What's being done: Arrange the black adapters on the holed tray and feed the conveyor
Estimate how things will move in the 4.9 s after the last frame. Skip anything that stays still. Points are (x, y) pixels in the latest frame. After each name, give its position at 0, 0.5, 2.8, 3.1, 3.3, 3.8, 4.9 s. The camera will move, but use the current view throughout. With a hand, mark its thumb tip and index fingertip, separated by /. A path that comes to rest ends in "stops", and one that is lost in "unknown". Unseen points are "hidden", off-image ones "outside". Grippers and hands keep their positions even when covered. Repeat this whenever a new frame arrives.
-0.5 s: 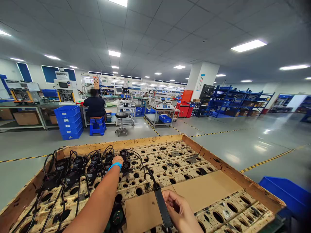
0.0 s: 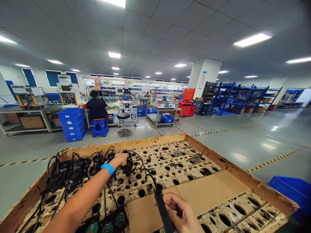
black adapter with cable and circuit box: (159, 197) (167, 194) hidden (145, 201) (142, 200) (143, 203) (148, 211)
right hand: (162, 202)/(163, 209) (169, 197)/(173, 203) unknown

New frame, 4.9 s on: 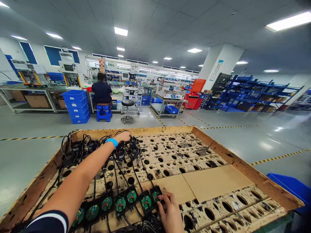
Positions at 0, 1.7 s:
black adapter with cable and circuit box: (155, 192) (163, 194)
right hand: (162, 202)/(159, 199) (172, 208)/(165, 199)

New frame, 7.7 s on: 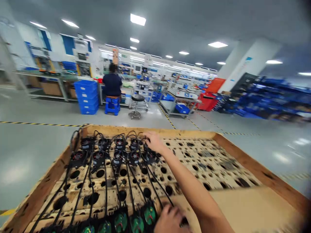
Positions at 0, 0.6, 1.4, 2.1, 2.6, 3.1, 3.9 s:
black adapter with cable and circuit box: (163, 191) (176, 218) (163, 199) (166, 200) hidden hidden hidden
black adapter with cable and circuit box: (149, 214) (146, 210) (143, 205) hidden hidden hidden hidden
left hand: outside outside/(180, 204) outside/(149, 197) (178, 213)/(177, 202) unknown
right hand: (147, 141)/(141, 135) outside (163, 220)/(166, 203) outside unknown

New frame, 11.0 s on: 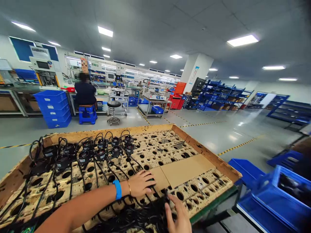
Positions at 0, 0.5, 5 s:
pair of black adapters with cables: (138, 172) (139, 171) (113, 174)
left hand: (151, 192)/(157, 182) (150, 190)/(156, 182) (98, 154)/(101, 142)
right hand: (164, 202)/(164, 193) (177, 210)/(168, 193) (108, 195)/(106, 186)

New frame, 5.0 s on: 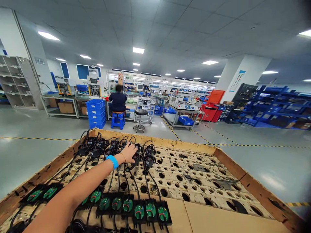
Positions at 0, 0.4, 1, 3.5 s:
black adapter with cable and circuit box: (139, 210) (139, 210) (130, 187) hidden
pair of black adapters with cables: (153, 191) (147, 198) (148, 200) (155, 197)
left hand: (134, 162)/(137, 150) (127, 146)/(135, 145) (135, 139)/(133, 142) unknown
right hand: (149, 215)/(146, 203) (150, 217)/(144, 212) (140, 222)/(137, 203) unknown

